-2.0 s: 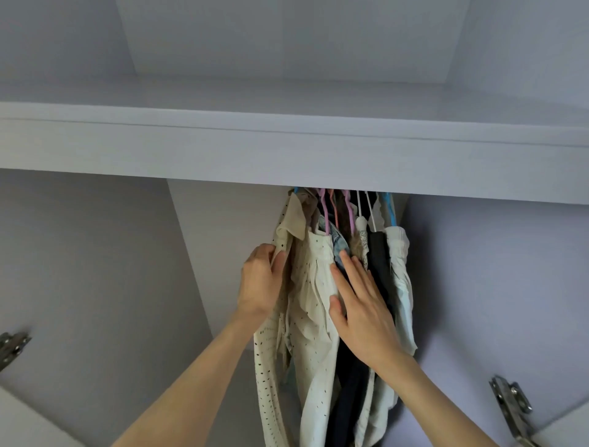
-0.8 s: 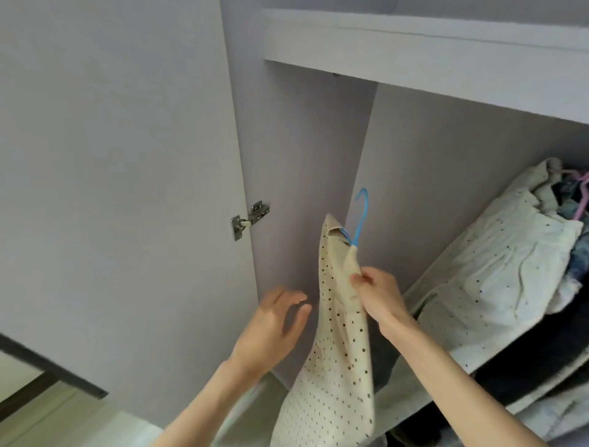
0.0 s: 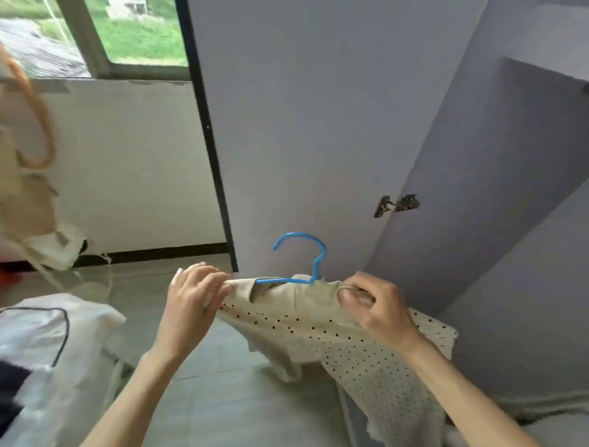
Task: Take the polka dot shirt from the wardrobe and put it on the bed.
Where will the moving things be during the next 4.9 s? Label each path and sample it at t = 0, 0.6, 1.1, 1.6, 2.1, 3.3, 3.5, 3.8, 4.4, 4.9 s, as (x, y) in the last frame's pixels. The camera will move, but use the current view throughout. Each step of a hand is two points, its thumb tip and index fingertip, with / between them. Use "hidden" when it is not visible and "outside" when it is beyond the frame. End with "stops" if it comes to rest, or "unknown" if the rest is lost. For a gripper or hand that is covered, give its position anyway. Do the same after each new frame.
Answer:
beige polka dot garment on blue hanger: (339, 343) (75, 396) outside hidden hidden outside outside outside stops
left hand: (229, 282)/(225, 276) outside unknown
right hand: (341, 290)/(340, 298) outside/(17, 322) unknown

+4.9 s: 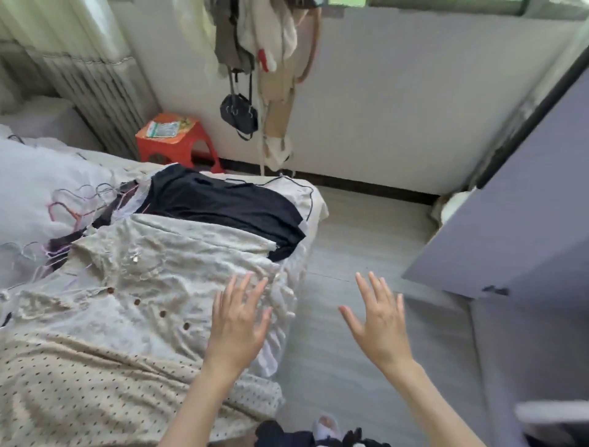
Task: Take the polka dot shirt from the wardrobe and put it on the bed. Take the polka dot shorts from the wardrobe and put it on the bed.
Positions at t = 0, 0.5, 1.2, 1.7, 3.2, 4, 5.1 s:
white polka dot pants on pink hanger: hidden outside outside outside outside outside (428, 221)
left hand: (268, 309)/(265, 283) (444, 257)/(438, 244) outside outside outside outside (424, 142)/(415, 164)
right hand: (339, 304)/(356, 274) (522, 290)/(541, 276) outside outside outside outside (506, 112)/(484, 123)

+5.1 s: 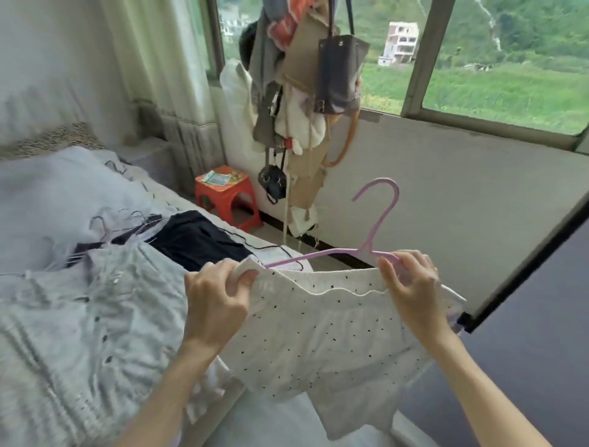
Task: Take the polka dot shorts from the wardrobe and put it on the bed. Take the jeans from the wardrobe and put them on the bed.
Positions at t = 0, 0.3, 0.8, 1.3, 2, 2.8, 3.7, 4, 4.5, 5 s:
white polka dot pants on pink hanger: (327, 346) (240, 321) (88, 199) (116, 214) (142, 268) (155, 263) (155, 263) (155, 263) hidden hidden
left hand: (254, 267)/(248, 286) (96, 235)/(92, 263) outside outside (63, 234)/(57, 236) (95, 232)/(96, 231) (218, 225)/(228, 216) (315, 257)/(330, 246) outside outside
right hand: (381, 257)/(377, 260) (262, 176)/(277, 176) outside/(117, 14) (99, 111)/(110, 121) (133, 203)/(132, 205) (136, 218)/(135, 206) (262, 251)/(287, 241) (365, 319)/(407, 302) outside unknown

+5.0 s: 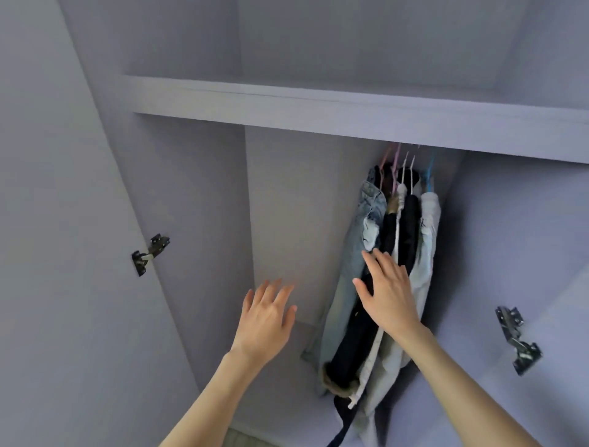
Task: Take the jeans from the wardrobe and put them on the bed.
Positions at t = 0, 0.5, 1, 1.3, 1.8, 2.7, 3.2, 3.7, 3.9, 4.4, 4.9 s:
blue jeans on coral hanger: (350, 277) (350, 277) (350, 277) (353, 261) (350, 250) (323, 290) (299, 307) (263, 310) (230, 332) (160, 442) outside
left hand: (295, 304)/(293, 282) (356, 231)/(362, 220) (377, 219)/(371, 190) (378, 207)/(372, 183) (355, 193)/(359, 177) (318, 240)/(320, 227) (273, 260)/(273, 257) (218, 259)/(210, 277) (188, 280)/(166, 308) (57, 439)/outside unknown
right hand: (356, 279)/(365, 250) (392, 226)/(402, 213) (403, 228)/(410, 211) (399, 229)/(407, 211) (396, 230)/(407, 213) (327, 214)/(324, 211) (280, 234)/(278, 236) (241, 223)/(243, 236) (219, 233)/(224, 250) (146, 317)/(163, 310) outside

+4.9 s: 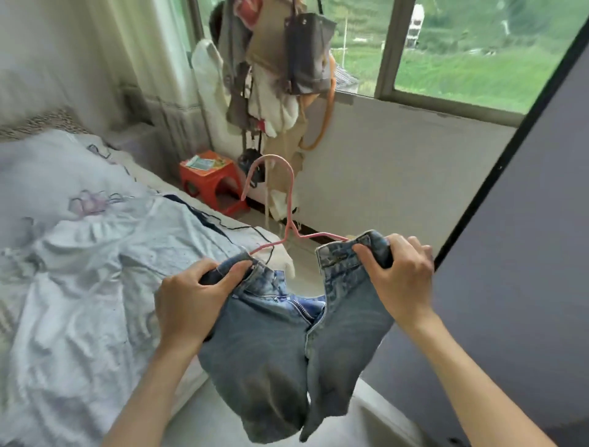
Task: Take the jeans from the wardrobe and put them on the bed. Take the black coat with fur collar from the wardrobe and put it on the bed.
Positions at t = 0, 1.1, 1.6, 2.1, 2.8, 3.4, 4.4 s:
blue jeans on coral hanger: (299, 341) outside outside outside outside outside hidden
right hand: (358, 242)/(383, 261) outside outside outside outside (98, 212)/(123, 198) outside

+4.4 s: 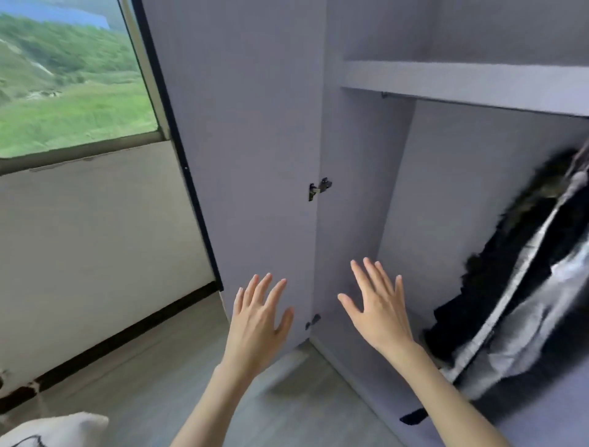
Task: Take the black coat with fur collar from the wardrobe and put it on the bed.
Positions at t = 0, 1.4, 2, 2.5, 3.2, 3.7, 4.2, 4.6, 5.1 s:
black coat with fur collar on pink hanger: (492, 272) (492, 272) (493, 258) (469, 255) (356, 340) (303, 341) (226, 384) outside outside
left hand: (289, 307)/(281, 286) (564, 200)/(564, 180) (543, 186)/(545, 182) (485, 203)/(491, 198) (349, 268)/(345, 267) (225, 318)/(220, 311) (161, 410)/(156, 416) outside unknown
right hand: (343, 294)/(354, 256) (567, 222)/outside (570, 225)/outside (543, 197)/(553, 182) (359, 246)/(355, 250) (269, 281)/(281, 288) (187, 335)/(198, 338) outside/(102, 434) unknown

